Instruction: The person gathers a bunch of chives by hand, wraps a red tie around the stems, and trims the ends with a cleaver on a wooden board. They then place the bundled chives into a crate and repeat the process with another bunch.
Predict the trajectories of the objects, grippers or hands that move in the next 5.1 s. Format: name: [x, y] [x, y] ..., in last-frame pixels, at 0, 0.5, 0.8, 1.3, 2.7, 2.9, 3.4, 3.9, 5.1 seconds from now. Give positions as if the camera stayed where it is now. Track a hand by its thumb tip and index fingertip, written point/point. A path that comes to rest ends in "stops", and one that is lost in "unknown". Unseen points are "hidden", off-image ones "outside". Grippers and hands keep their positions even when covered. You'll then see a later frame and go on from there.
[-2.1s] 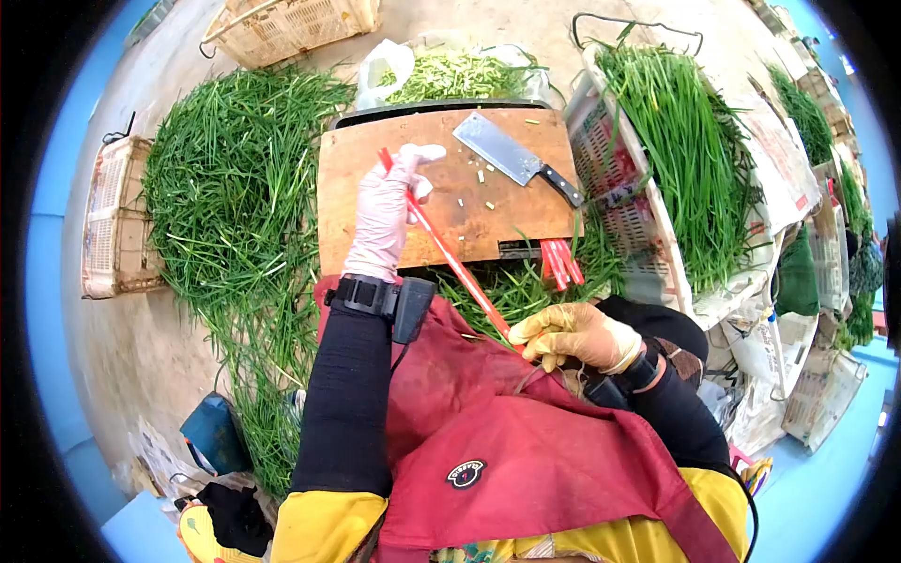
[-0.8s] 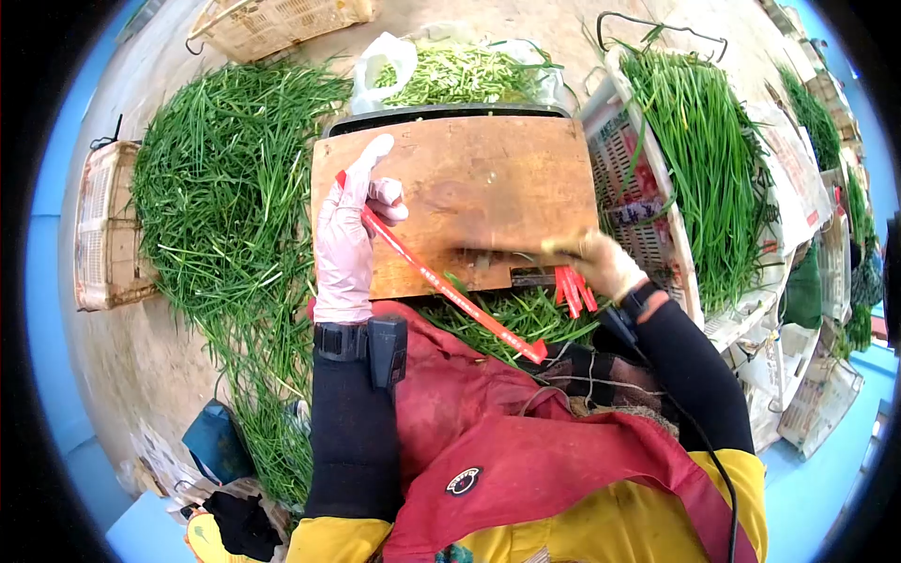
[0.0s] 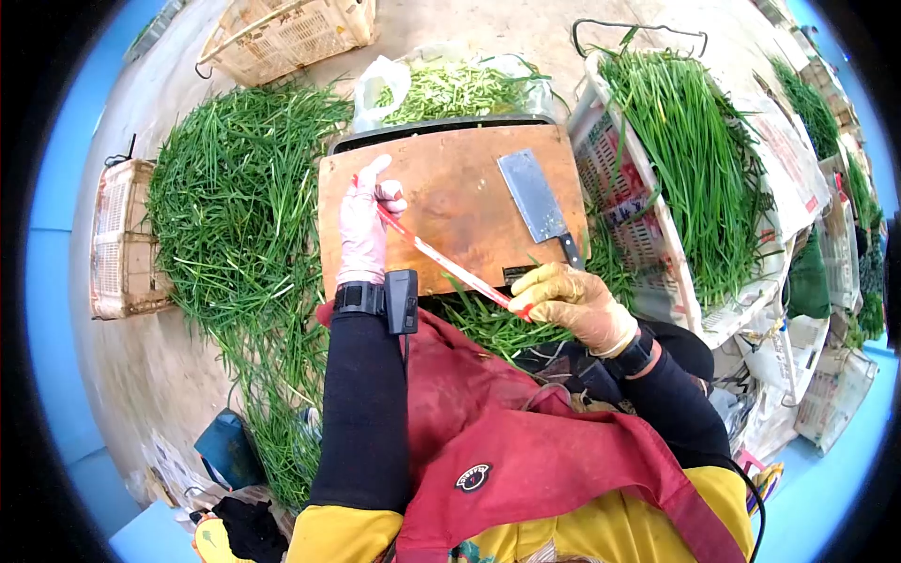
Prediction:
red tie strip: [443, 262] [481, 267] [484, 194] [482, 173] stops
bunch of chives: hidden hidden hidden hidden [684, 141] [682, 141] [689, 135] [686, 137] [691, 161]
left hand: [366, 165]/[386, 157] [431, 185]/[436, 170] [414, 209]/[409, 198] [402, 167]/[404, 175] [689, 84]/[681, 104] [670, 68]/[661, 86] [679, 64]/[692, 87] [696, 85]/[689, 97] [686, 138]/[691, 135]
right hand: [536, 313]/[521, 295] [578, 321]/[571, 323] [540, 275]/[535, 269] [608, 180]/[610, 142] [662, 111]/[685, 74] [673, 105]/[690, 77] [676, 122]/[698, 81] [674, 124]/[695, 98] [699, 165]/[706, 124]

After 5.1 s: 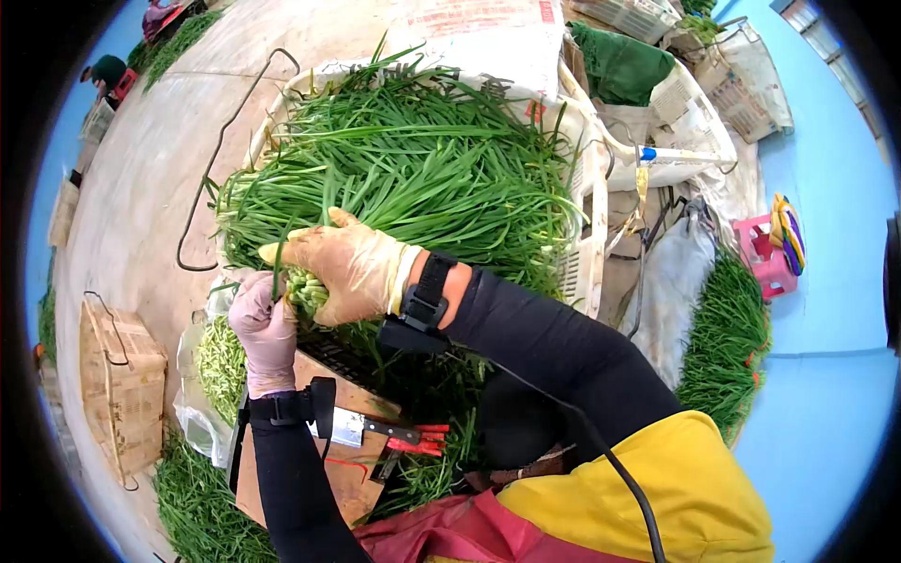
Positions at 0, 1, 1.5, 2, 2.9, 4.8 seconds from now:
bunch of chives: [315, 303] outside [622, 111] [630, 562] [601, 525] [535, 398]
left hand: [288, 288]/[287, 274] outside/[295, 550] outside/[318, 556] outside outside outside

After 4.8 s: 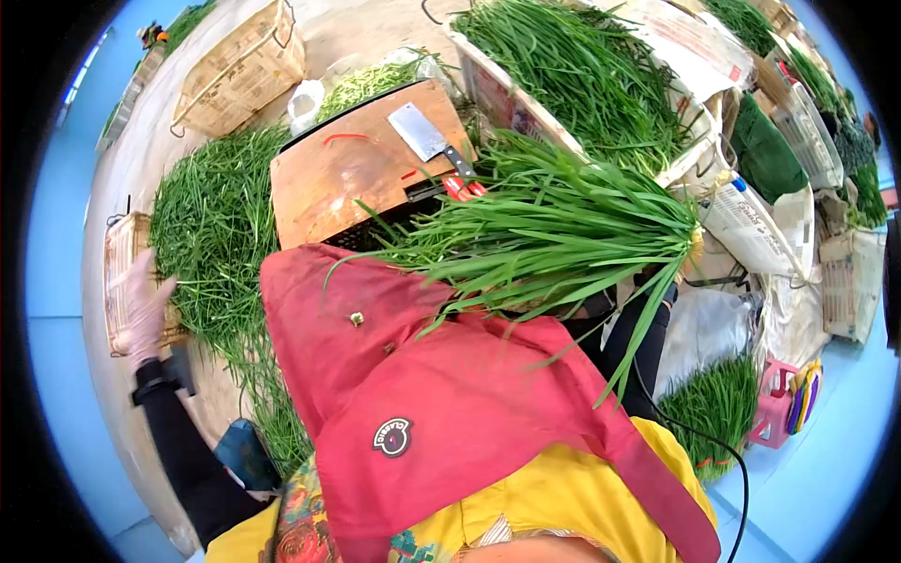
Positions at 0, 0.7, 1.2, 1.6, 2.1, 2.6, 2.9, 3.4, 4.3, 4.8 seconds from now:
bunch of chives: [563, 236] [586, 222] [578, 227] [598, 195] [533, 213] [535, 211] [530, 201] [344, 278] [318, 274] [278, 194]
left hand: [167, 273]/[152, 243] [338, 250]/[333, 254] [129, 287]/[113, 269] [340, 80]/[353, 27] [469, 156]/[532, 168] [507, 299]/[527, 274] [496, 310]/[512, 279] [283, 308]/[281, 276] [243, 306]/[237, 293] [218, 136]/[220, 133]
right hand: [692, 227]/[687, 206] [698, 230]/[691, 210] [699, 226]/[695, 210] [744, 173]/[741, 141] [685, 125]/[685, 72] [616, 123]/[634, 89] [626, 134]/[644, 98] [438, 264]/[421, 230] [425, 271]/[396, 239] [613, 186]/[609, 151]

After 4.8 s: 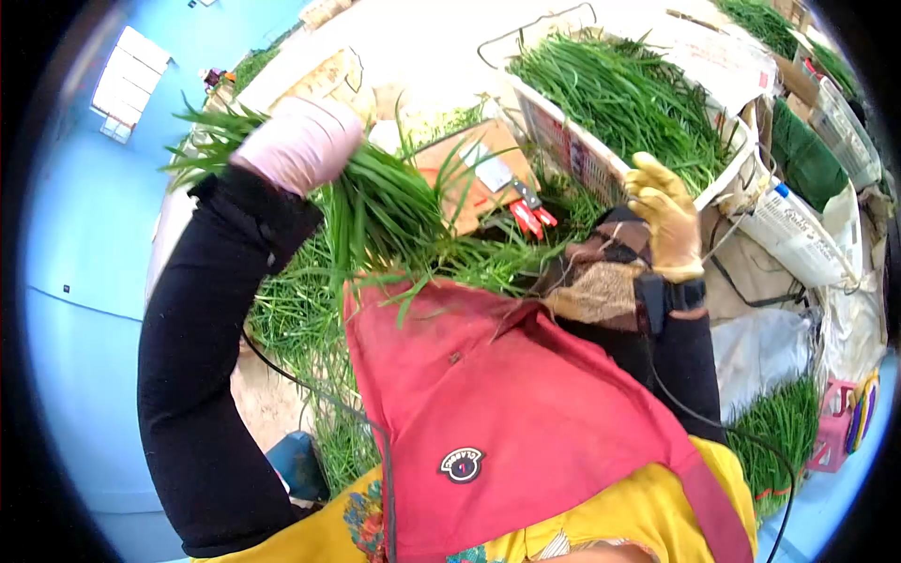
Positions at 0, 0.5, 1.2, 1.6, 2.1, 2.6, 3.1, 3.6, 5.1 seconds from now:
bunch of chives: [373, 190] [448, 177] [394, 190] [347, 181] [358, 186] [349, 167] [376, 221] [388, 297] [392, 289]
left hand: [326, 141]/[327, 139] [366, 123]/[371, 111] [300, 167]/[292, 157] [252, 146]/[246, 137] [252, 140]/[258, 129] [239, 155]/[244, 132] [290, 247]/[296, 228] [339, 345]/[342, 329] [364, 348]/[362, 336]
right hand: [645, 183]/[640, 156] [496, 230]/[492, 122] [514, 208]/[510, 192] [547, 239]/[550, 238] [491, 152]/[468, 143] [510, 220]/[497, 199] [507, 172]/[494, 173] [474, 247]/[478, 215] [509, 217]/[517, 223]

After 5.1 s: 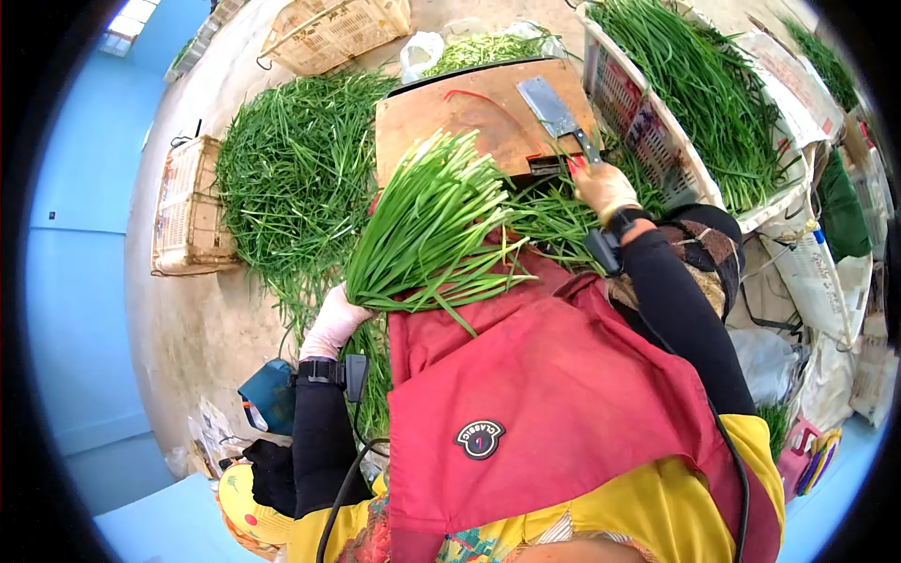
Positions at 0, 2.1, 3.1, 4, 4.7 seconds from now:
right hand: [574, 175]/[578, 183] [483, 199]/[477, 181] [522, 169]/[513, 160] [524, 259]/[517, 228] [498, 189]/[489, 206]

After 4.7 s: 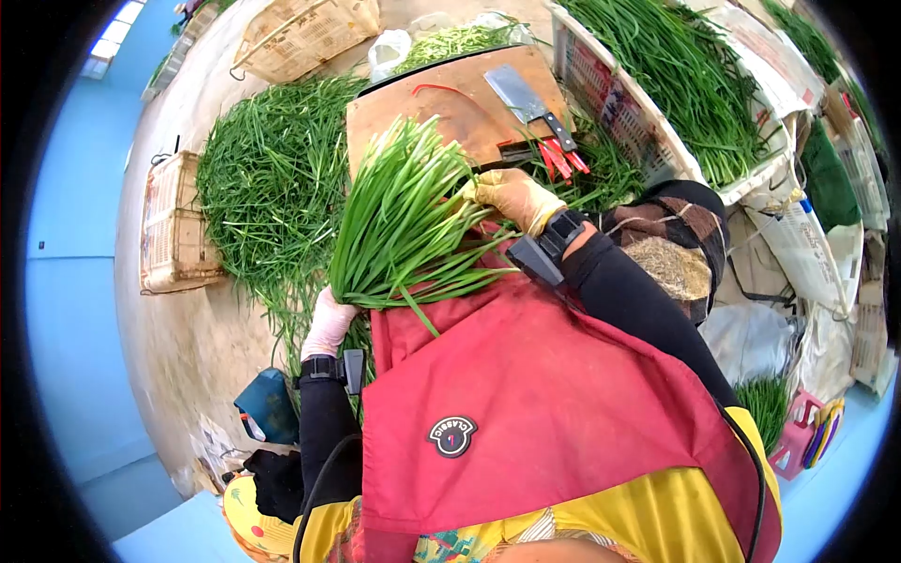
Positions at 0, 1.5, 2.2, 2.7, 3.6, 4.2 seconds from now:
bunch of chives: [403, 222] [417, 229] [419, 229] [422, 227] stops
left hand: [367, 293]/[365, 274] [357, 281]/[347, 268] [358, 280]/[348, 265] [351, 284]/[339, 262] [355, 284]/[347, 261] [363, 279]/[356, 264]
right hand: [464, 176]/[457, 195] [508, 150]/[500, 155] [475, 272]/[469, 273] [514, 171]/[498, 157] [482, 213]/[496, 210] [647, 250]/[606, 260]

